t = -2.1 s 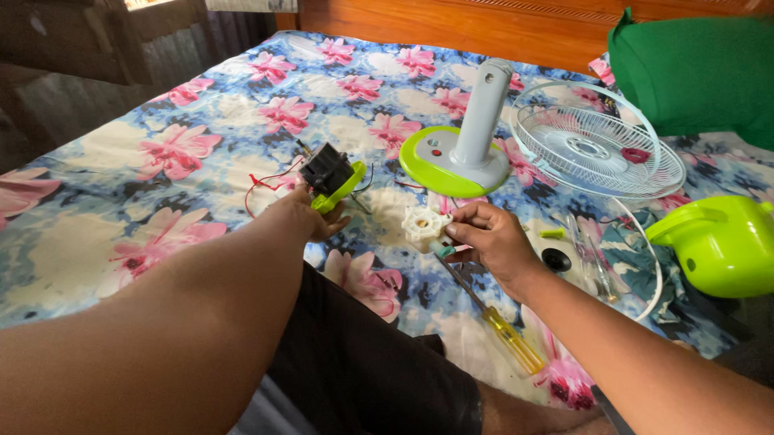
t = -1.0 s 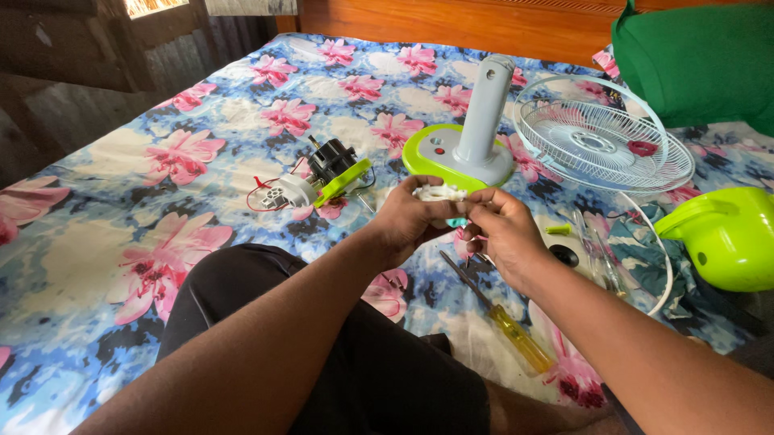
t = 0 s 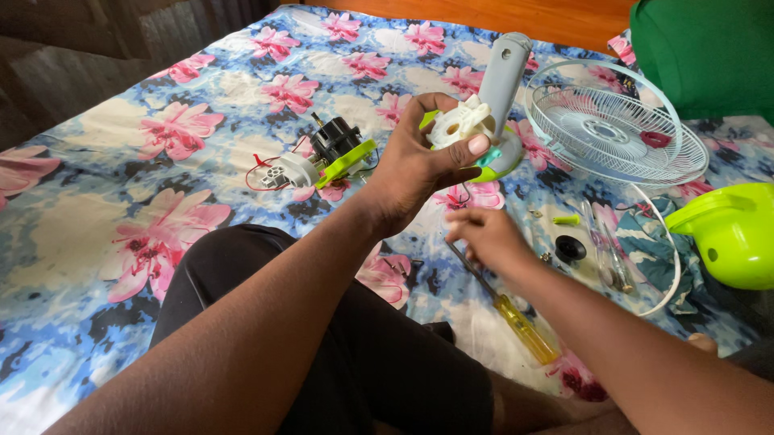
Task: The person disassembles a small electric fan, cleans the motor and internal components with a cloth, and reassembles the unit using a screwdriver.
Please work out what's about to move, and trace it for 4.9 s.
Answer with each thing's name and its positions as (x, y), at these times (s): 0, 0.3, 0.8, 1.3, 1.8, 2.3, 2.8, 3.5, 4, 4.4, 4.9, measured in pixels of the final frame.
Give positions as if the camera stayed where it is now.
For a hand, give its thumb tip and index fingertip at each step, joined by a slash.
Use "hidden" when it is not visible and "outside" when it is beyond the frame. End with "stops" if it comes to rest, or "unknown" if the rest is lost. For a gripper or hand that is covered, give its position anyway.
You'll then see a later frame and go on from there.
white plastic gearbox with teal tip: (461, 127) (438, 137) (442, 141) (448, 147) (446, 142) (438, 140) (441, 150) (441, 190) (445, 180) (453, 176) (472, 155)
left hand: (480, 143)/(456, 109) (467, 158)/(427, 111) (450, 157)/(436, 111) (448, 159)/(445, 119) (460, 166)/(437, 114) (464, 165)/(424, 113) (462, 182)/(433, 125) (454, 221)/(435, 163) (458, 210)/(433, 159) (478, 206)/(443, 153) (489, 189)/(470, 123)
right hand: (454, 229)/(447, 220) (513, 140)/(499, 136) (461, 148)/(443, 151) (462, 153)/(466, 161) (470, 146)/(460, 150) (465, 153)/(454, 142) (454, 203)/(450, 154) (458, 214)/(449, 196) (462, 205)/(452, 181) (492, 190)/(490, 174) (506, 172)/(504, 159)

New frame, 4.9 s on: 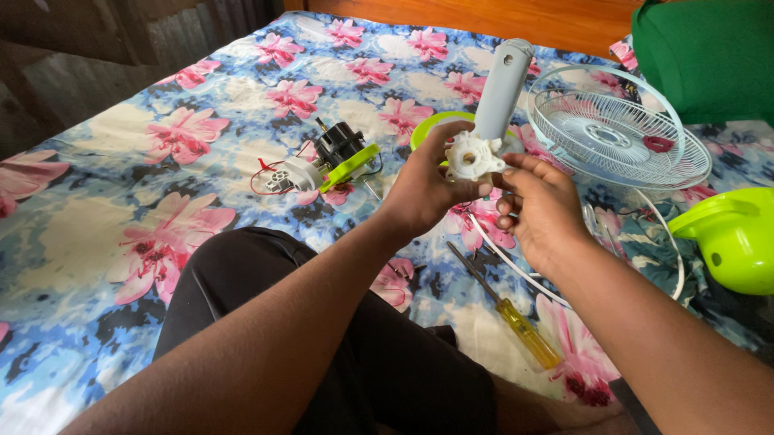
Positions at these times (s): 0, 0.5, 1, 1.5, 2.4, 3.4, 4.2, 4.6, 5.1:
white plastic gearbox with teal tip: (473, 158) (474, 156) (478, 151) (454, 138) (471, 141) (486, 138) (465, 147) (450, 150) (471, 154)
left hand: (489, 191)/(471, 126) (490, 189)/(474, 122) (496, 186)/(472, 117) (467, 158)/(448, 116) (470, 160)/(462, 114) (487, 153)/(470, 117) (448, 161)/(473, 125) (436, 155)/(478, 125) (452, 154)/(501, 143)
right hand: (507, 174)/(505, 162) (495, 175)/(496, 160) (495, 173)/(501, 151) (499, 166)/(498, 146) (479, 182)/(505, 101) (489, 181)/(510, 113) (482, 155)/(509, 105) (472, 144)/(494, 103) (509, 123)/(516, 114)

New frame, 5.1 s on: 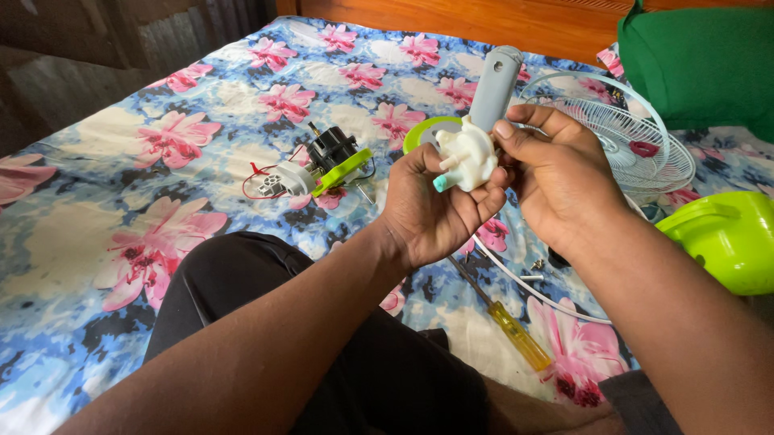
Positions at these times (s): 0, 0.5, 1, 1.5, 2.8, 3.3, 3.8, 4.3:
white plastic gearbox with teal tip: (466, 156) (474, 153) (501, 124) (489, 115) (523, 130) (551, 111) (565, 104) (533, 140)
left hand: (447, 155)/(496, 144) (452, 153)/(500, 142) (510, 157)/(495, 113) (496, 149)/(479, 104) (525, 171)/(510, 105) (545, 156)/(533, 90) (554, 155)/(548, 81) (536, 180)/(518, 127)
right hand: (504, 124)/(511, 115) (515, 123)/(525, 123) (529, 118)/(535, 92) (506, 151)/(533, 70) (548, 103)/(513, 98) (579, 74)/(591, 69) (594, 63)/(611, 56) (563, 104)/(546, 100)

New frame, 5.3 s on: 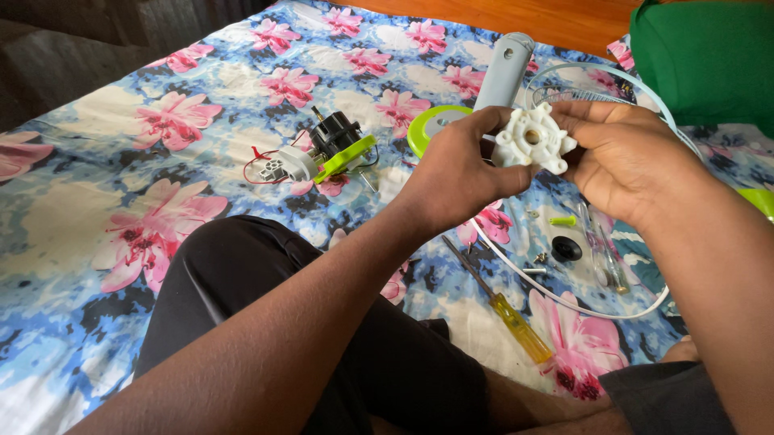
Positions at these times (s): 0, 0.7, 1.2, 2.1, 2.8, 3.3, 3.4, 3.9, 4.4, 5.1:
white plastic gearbox with teal tip: (533, 139) (508, 122) (505, 121) (512, 125) (525, 135) (516, 147) (515, 153) (514, 154) (513, 152) (509, 139)
left hand: (530, 179)/(519, 124) (507, 158)/(495, 116) (502, 158)/(494, 110) (512, 161)/(512, 106) (525, 173)/(521, 118) (518, 171)/(521, 139) (506, 152)/(520, 144) (493, 145)/(510, 145) (490, 141)/(509, 142) (484, 129)/(505, 133)
right hand: (563, 117)/(549, 107) (524, 172)/(512, 92) (508, 162)/(512, 97) (590, 93)/(538, 102) (557, 118)/(533, 122) (544, 133)/(526, 140) (540, 145)/(523, 143) (541, 143)/(525, 147) (541, 136)/(524, 150) (547, 132)/(529, 139)

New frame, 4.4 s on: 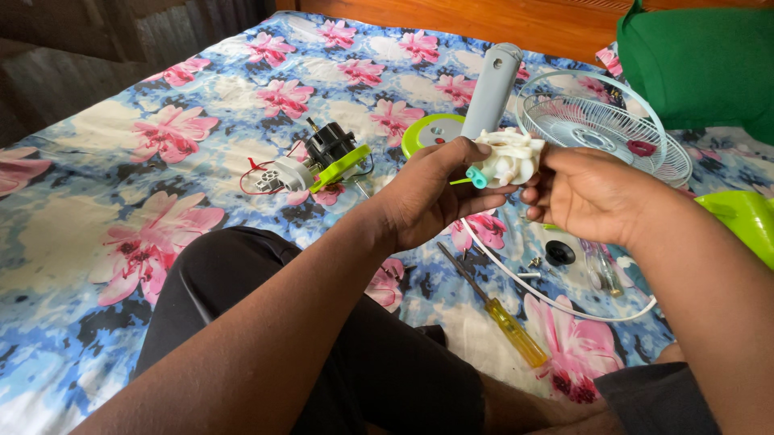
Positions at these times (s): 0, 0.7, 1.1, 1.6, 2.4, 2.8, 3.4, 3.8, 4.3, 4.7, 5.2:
left hand: (483, 148)/(502, 149) (477, 137)/(498, 140) (479, 138)/(501, 141) (479, 138)/(501, 141) (490, 154)/(507, 129) (488, 150)/(506, 130) (487, 156)/(506, 133) (491, 173)/(510, 137) (486, 176)/(504, 143) (487, 180)/(503, 149) (485, 175)/(504, 142)
right hand: (534, 142)/(518, 156) (540, 138)/(523, 145) (543, 137)/(525, 144) (541, 134)/(519, 142) (536, 136)/(512, 140) (534, 139)/(512, 143) (533, 137)/(510, 142) (539, 133)/(517, 141) (535, 142)/(517, 146) (537, 153)/(518, 152) (534, 140)/(513, 146)

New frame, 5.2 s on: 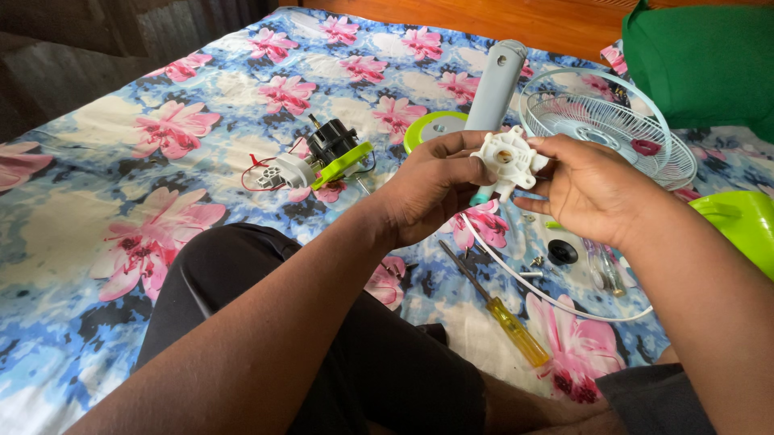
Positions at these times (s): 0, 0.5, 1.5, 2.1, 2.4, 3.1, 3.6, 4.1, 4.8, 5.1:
white plastic gearbox with teal tip: (508, 161) (508, 161) (471, 189) (469, 186) (454, 199) (457, 201) (430, 204) (457, 185) (429, 205) (403, 203)
left hand: (486, 174)/(505, 141) (486, 175)/(505, 143) (461, 151)/(485, 184) (459, 161)/(473, 177) (442, 168)/(453, 189) (444, 173)/(455, 194) (424, 185)/(426, 196) (448, 176)/(444, 178) (413, 188)/(411, 197) (388, 200)/(391, 205)
right hand: (535, 139)/(514, 145) (537, 136)/(513, 149) (498, 183)/(490, 204) (499, 173)/(502, 198) (470, 207)/(470, 221) (460, 217)/(464, 217) (502, 198)/(509, 210) (492, 190)/(485, 195) (487, 203)/(486, 220) (492, 204)/(479, 212)

